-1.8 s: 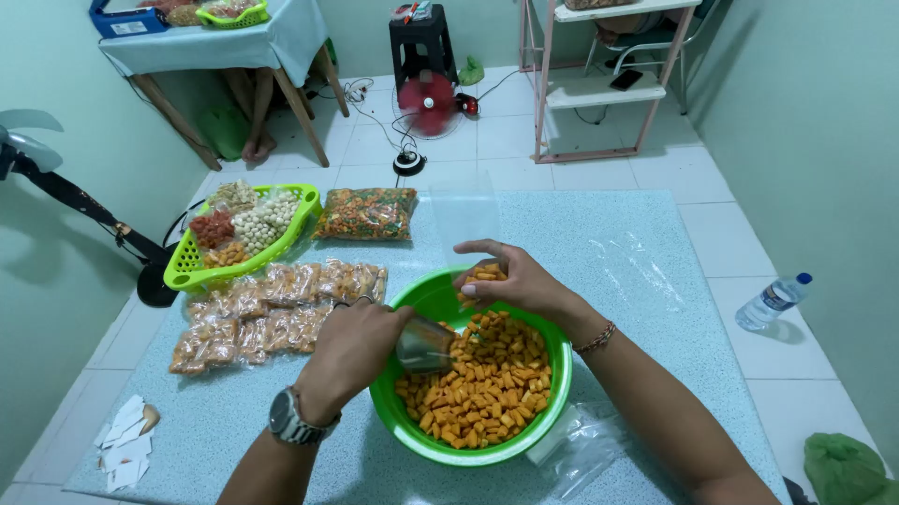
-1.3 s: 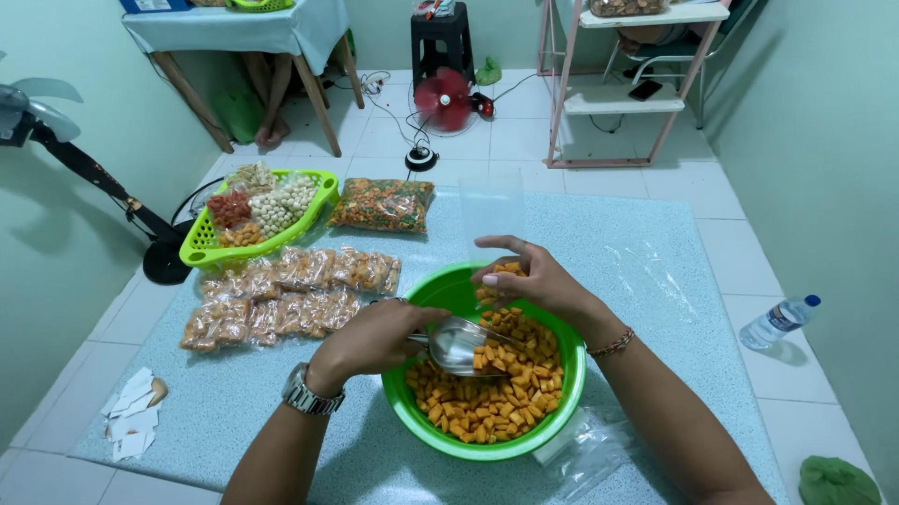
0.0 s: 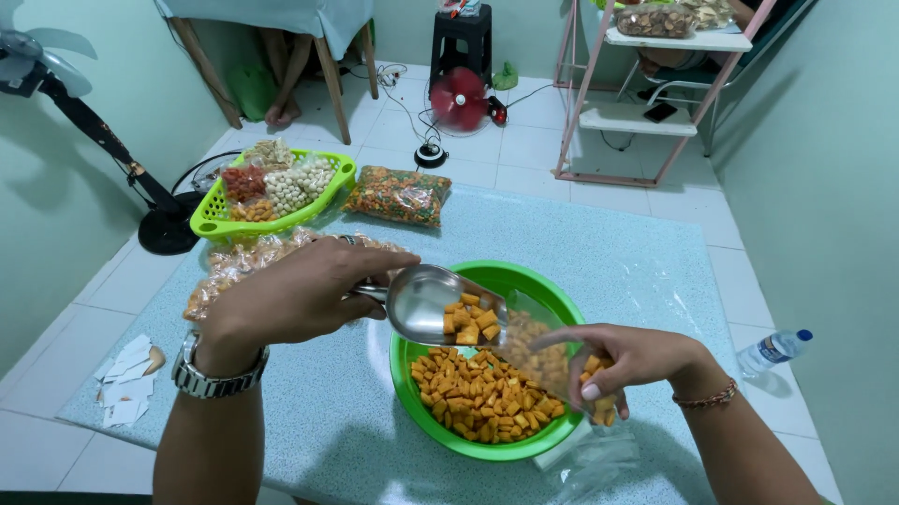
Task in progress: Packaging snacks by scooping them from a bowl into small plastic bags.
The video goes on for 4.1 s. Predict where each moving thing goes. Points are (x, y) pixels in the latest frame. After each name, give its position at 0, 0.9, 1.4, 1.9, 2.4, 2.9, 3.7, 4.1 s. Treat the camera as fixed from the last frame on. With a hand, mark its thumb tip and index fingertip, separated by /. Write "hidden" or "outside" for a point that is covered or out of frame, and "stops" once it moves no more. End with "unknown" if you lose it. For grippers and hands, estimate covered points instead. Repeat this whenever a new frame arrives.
metal scoop: (433, 304) (480, 308) (449, 290) (434, 317) (437, 320) (443, 333) (464, 339) (464, 340)
small clear plastic snack bag: (559, 361) (549, 371) (536, 348) (545, 345) (544, 347) (544, 339) (539, 339) (544, 345)
left hand: (379, 313)/(421, 266) (428, 283)/(473, 266) (393, 301)/(429, 253) (391, 330)/(408, 291) (396, 334)/(413, 300) (403, 343)/(422, 310) (425, 345)/(442, 317) (426, 346)/(441, 319)
right hand: (586, 395)/(532, 344) (570, 396)/(513, 358) (552, 365)/(516, 345) (551, 364)/(542, 360) (572, 354)/(572, 365) (585, 346)/(599, 356) (572, 354)/(586, 365) (579, 365)/(594, 371)

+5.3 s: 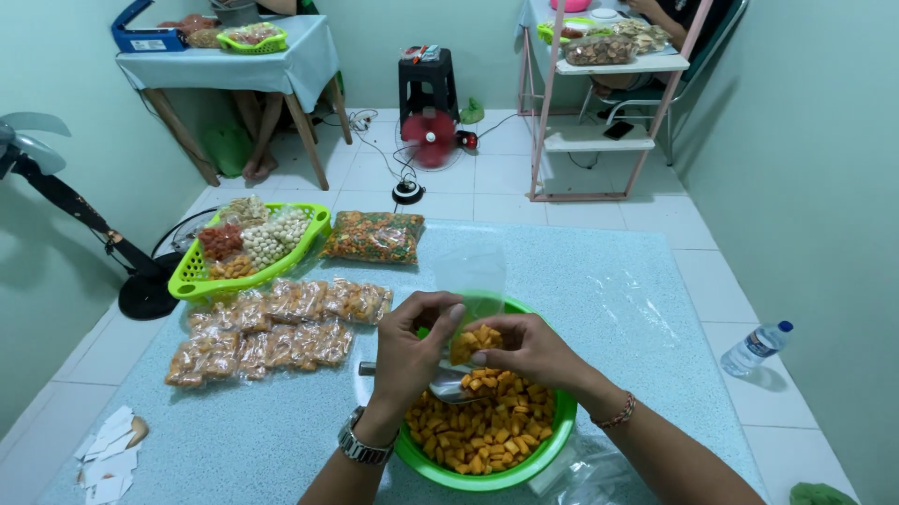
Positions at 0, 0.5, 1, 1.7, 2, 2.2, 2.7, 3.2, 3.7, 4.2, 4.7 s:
small clear plastic snack bag: (475, 331) (478, 332) (472, 327) (471, 328) (471, 333) (473, 335) (486, 344) (503, 367) (492, 357) (470, 341) (466, 330)
left hand: (462, 306)/(463, 295) (487, 359)/(477, 324) (476, 353)/(476, 317) (472, 345)/(470, 316) (471, 339)/(474, 308) (469, 332)/(472, 306) (489, 366)/(481, 324) (495, 401)/(499, 379) (491, 378)/(493, 355) (476, 351)/(474, 323) (469, 341)/(467, 317)
right hand: (474, 360)/(464, 329) (479, 357)/(474, 329) (472, 346)/(478, 338) (480, 339)/(480, 325) (483, 332)/(479, 307) (491, 321)/(484, 304) (499, 315)/(492, 312) (554, 284)/(537, 277) (516, 304)/(508, 294) (496, 335)/(490, 289) (471, 340)/(470, 318)

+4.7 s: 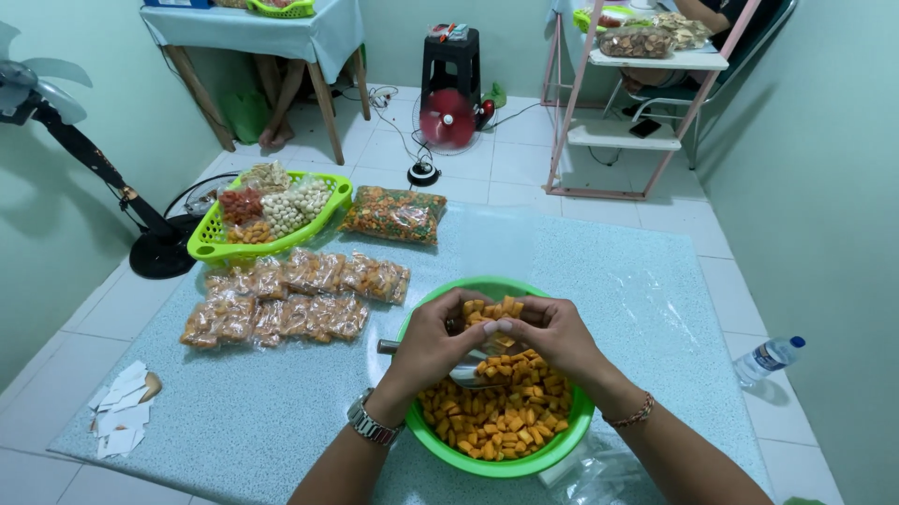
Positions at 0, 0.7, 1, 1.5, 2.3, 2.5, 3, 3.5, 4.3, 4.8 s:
left hand: (496, 325)/(495, 300) (489, 315)/(490, 287) (486, 316)/(488, 280) (455, 304)/(481, 308) (486, 326)/(501, 288) (490, 321)/(502, 292) (492, 314)/(489, 292) (494, 314)/(491, 296) (494, 317)/(493, 297) (487, 302)/(485, 303)
right hand: (495, 325)/(494, 302) (505, 312)/(501, 290) (518, 307)/(511, 279) (535, 296)/(508, 301) (502, 329)/(502, 289) (501, 323)/(501, 288) (500, 330)/(493, 302) (504, 321)/(497, 302) (503, 321)/(494, 303) (509, 311)/(499, 307)

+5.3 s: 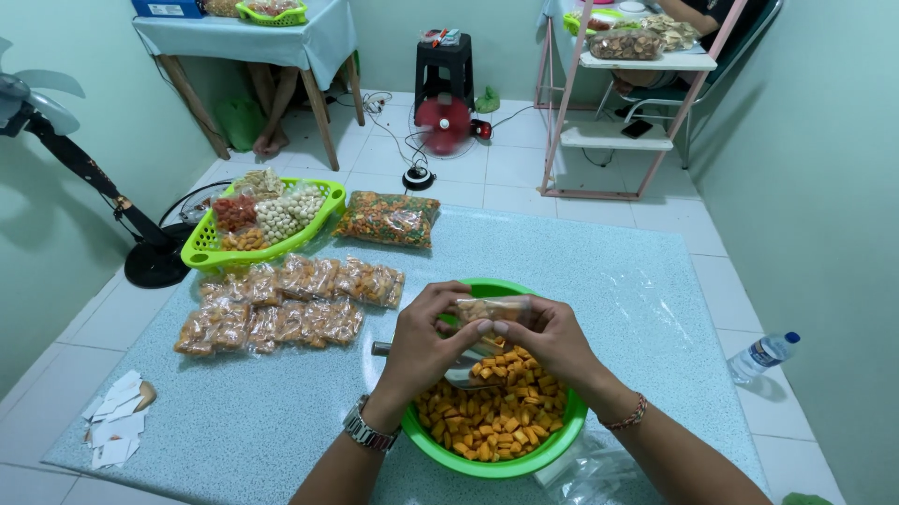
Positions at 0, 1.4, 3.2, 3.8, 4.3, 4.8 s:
small clear plastic snack bag: (492, 314) (169, 278) hidden hidden (234, 270) (234, 270)
small clear plastic snack bag: hidden hidden (579, 223) (556, 247) (505, 286) (518, 329)
left hand: (488, 319)/(476, 299) (171, 294)/(156, 277) unknown
right hand: (490, 325)/(487, 301) (497, 322)/(483, 315) (600, 227)/(607, 209) (589, 268)/(587, 232) (552, 291)/(552, 298) (523, 323)/(536, 355)

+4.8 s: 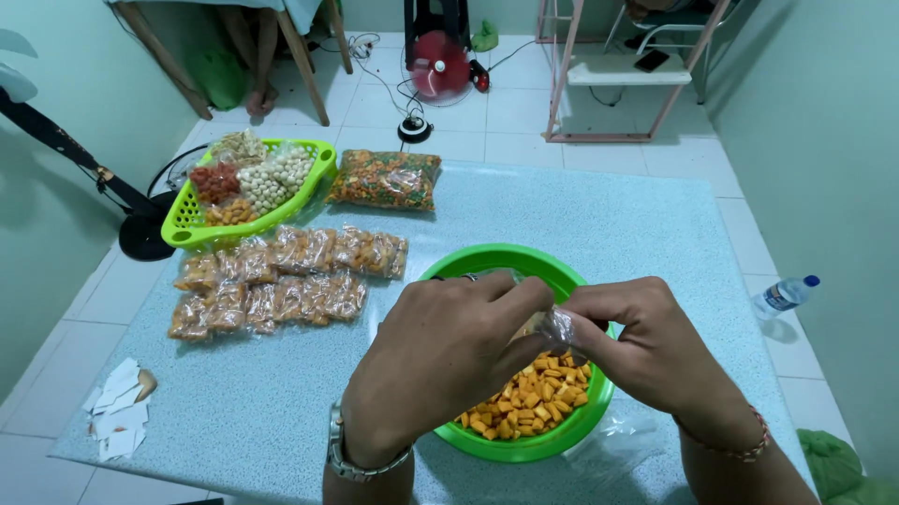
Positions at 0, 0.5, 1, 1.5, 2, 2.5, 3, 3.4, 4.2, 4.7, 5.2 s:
small clear plastic snack bag: (545, 323) (552, 323) (523, 283) (530, 308) (558, 333) (543, 349) (550, 335) (509, 315) (552, 345) (551, 340) (584, 318)
left hand: (557, 341)/(535, 311) (558, 324)/(543, 305) (517, 309)/(521, 276) (512, 298)/(537, 283) (547, 395)/(545, 369) (531, 347)/(565, 350) (526, 341)/(568, 317) (457, 323)/(468, 304) (538, 396)/(564, 367) (494, 342)/(518, 258) (447, 369)/(474, 280)
right hand: (551, 316)/(565, 350) (559, 305)/(562, 337) (548, 300)/(551, 293) (546, 291)/(551, 308) (560, 283)/(583, 326) (552, 317)/(516, 274) (522, 366)/(484, 264) (544, 353)/(499, 282) (539, 368)/(484, 299) (532, 373)/(480, 290) (567, 276)/(542, 205)

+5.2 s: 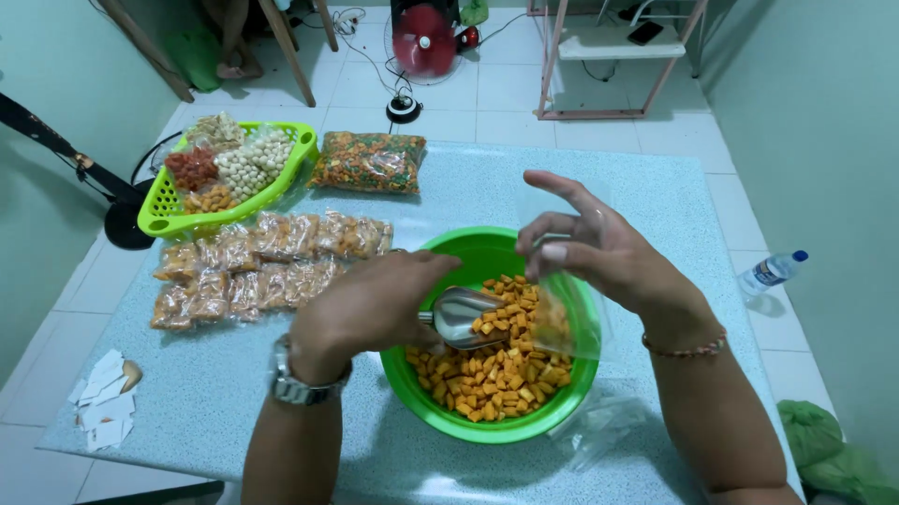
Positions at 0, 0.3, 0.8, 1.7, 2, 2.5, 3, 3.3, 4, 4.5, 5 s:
metal scoop: (464, 317) (467, 331) (395, 302) (474, 331) (430, 328) (358, 307) (407, 314) (444, 314) (402, 270) (444, 307) (460, 318)
small clear plastic snack bag: (566, 295) (531, 268) (532, 271) (539, 275) (554, 288) (533, 332) (522, 356) (523, 354) (536, 348) (536, 353) (542, 356)
left hand: (433, 349)/(458, 260) (428, 332)/(461, 295) (409, 325)/(405, 308) (431, 356)/(473, 298) (393, 362)/(447, 286) (342, 375)/(382, 254) (366, 357)/(423, 268) (393, 345)/(465, 275) (349, 290)/(409, 229) (440, 293)/(466, 273) (433, 330)/(471, 284)
right hand: (547, 253)/(524, 181) (526, 214)/(505, 198) (519, 219)/(497, 204) (532, 213)/(499, 203) (533, 230)/(489, 215) (510, 304)/(443, 281) (497, 331)/(439, 307) (484, 338)/(434, 311) (515, 343)/(436, 308) (506, 340)/(446, 317) (517, 336)/(451, 314)

